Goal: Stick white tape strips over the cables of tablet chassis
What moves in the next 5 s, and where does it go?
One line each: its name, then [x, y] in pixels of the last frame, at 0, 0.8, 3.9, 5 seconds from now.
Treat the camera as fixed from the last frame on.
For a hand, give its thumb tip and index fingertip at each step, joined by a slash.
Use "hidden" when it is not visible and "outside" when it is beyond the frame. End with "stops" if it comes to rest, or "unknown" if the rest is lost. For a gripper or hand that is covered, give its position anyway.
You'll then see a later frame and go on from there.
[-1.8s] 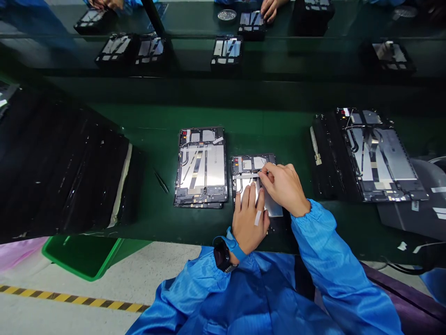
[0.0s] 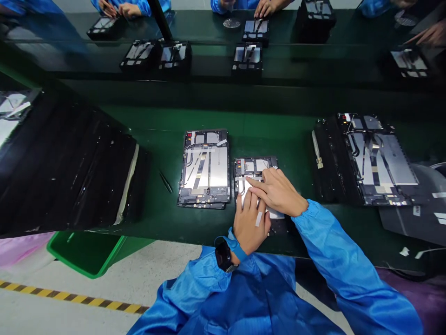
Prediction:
tablet chassis with cables: [259, 192] [176, 166] stops
short white tape strip: [259, 219] [219, 250] hidden hidden
left hand: [266, 212]/[264, 197] [244, 231]/[240, 209] [378, 208]/[344, 210] [361, 181]/[331, 188]
right hand: [250, 188]/[244, 178] [289, 201]/[291, 182] outside outside

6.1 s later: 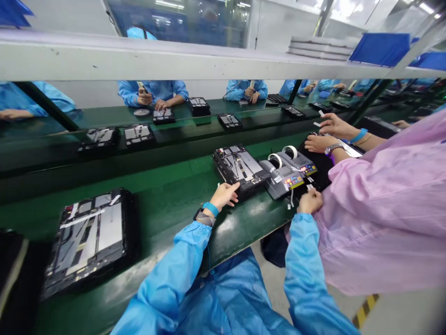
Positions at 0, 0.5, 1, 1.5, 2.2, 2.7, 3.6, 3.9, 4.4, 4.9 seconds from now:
tablet chassis with cables: [241, 167] [241, 167] [211, 187] [189, 230] [183, 229] [189, 229] stops
short white tape strip: hidden [220, 187] [191, 227] [145, 291] [158, 245] [165, 220] [175, 216] [183, 215] [171, 214] [186, 215]
short white tape strip: [309, 187] [272, 173] [246, 206] [227, 237] [198, 210] [204, 202] [190, 210] [185, 207] [179, 216] [193, 217]
short white tape strip: hidden [275, 172] [250, 207] [230, 235] [216, 213] [205, 197] [192, 201] [196, 196] [203, 188] [203, 186]
left hand: [239, 182]/[234, 191] [238, 183]/[230, 178] [196, 216]/[191, 199] [172, 270]/[169, 250] [196, 212]/[195, 222] [186, 212]/[188, 206] [189, 210]/[191, 204] [193, 210]/[194, 202] [186, 210]/[190, 201] [194, 210]/[197, 201]
right hand: [314, 186]/[309, 190] [261, 178]/[269, 174] [230, 224]/[245, 209] [222, 253]/[228, 241] [195, 212]/[198, 218] [200, 204]/[207, 206] [186, 212]/[195, 209] [181, 212]/[189, 216] [199, 191]/[205, 196] [200, 186]/[207, 192]

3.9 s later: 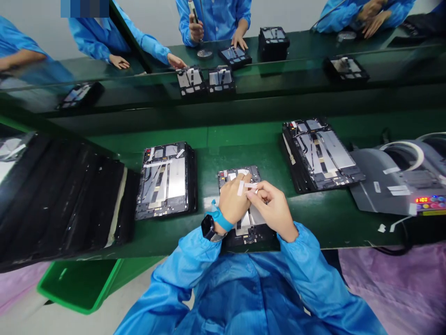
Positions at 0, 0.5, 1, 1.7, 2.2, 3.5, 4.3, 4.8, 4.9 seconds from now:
short white tape strip: [240, 188] [229, 184] [243, 188] [241, 170] [243, 170] [238, 177] [244, 194] stops
short white tape strip: [250, 186] [237, 188] [249, 193] [248, 174] [250, 175] [246, 181] [249, 186] stops
short white tape strip: [267, 177] [276, 168] [267, 161] [271, 158] [270, 164] [267, 165] [258, 171] [257, 170] [268, 163]
left hand: [252, 187]/[253, 177] [246, 184]/[250, 175] [252, 186]/[256, 177] [253, 176]/[254, 176] [256, 176]/[256, 177] [250, 177]/[251, 180] [248, 190]/[255, 180] stops
right hand: [246, 191]/[251, 196] [273, 172]/[274, 178] [265, 161]/[269, 169] [265, 167]/[269, 166] [268, 176]/[269, 171] [266, 180]/[266, 170] [263, 184]/[255, 173] [260, 184]/[256, 173] [265, 175]/[266, 171]

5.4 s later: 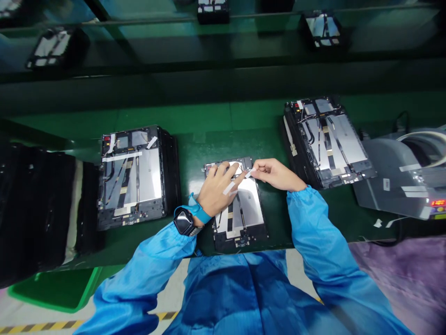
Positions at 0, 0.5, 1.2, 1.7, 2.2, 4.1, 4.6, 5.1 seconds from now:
right hand: [247, 175]/[257, 177] [247, 179]/[256, 180] [249, 178]/[256, 178] [248, 176]/[256, 177] [246, 175]/[258, 170] [157, 173]/[164, 174] [249, 167]/[254, 166] [247, 165]/[256, 166]

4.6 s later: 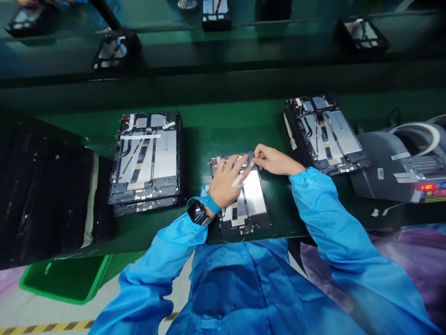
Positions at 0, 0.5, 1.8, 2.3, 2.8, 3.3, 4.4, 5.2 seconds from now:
short white tape strip: [237, 181] [239, 180] [204, 190] [202, 188] [197, 183] [192, 180] [194, 180] [189, 178]
short white tape strip: [246, 172] [248, 168] [235, 182] [211, 161] stops
left hand: [240, 180]/[251, 167] [241, 180]/[251, 167] [215, 183]/[218, 163] [216, 180]/[217, 172] [217, 175]/[217, 175] stops
right hand: [251, 160]/[256, 159] [249, 159]/[258, 159] [229, 187]/[239, 189] [225, 178]/[217, 161] [223, 169]/[217, 164] [220, 166]/[214, 162] [221, 172]/[211, 162] [220, 167]/[214, 163]

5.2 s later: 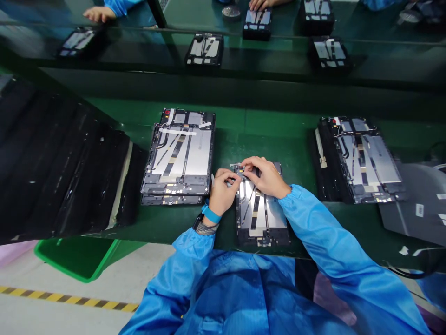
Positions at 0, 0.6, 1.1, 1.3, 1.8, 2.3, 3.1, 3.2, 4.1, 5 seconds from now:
left hand: [239, 179]/[239, 180] [237, 178]/[237, 178] [237, 179]/[237, 180] [237, 179]/[237, 180] [237, 180]/[237, 180] [238, 180]/[238, 180] [237, 179]/[238, 178] [238, 178]/[238, 178] [242, 176]/[234, 173] [240, 176]/[233, 173]
right hand: [245, 173]/[241, 168] [247, 173]/[238, 164] [242, 169]/[234, 163] [241, 169]/[233, 163] [245, 171]/[237, 167] [244, 170]/[239, 166] [249, 172]/[243, 168] [250, 173]/[244, 166] [279, 161]/[272, 155] [299, 143]/[291, 131]

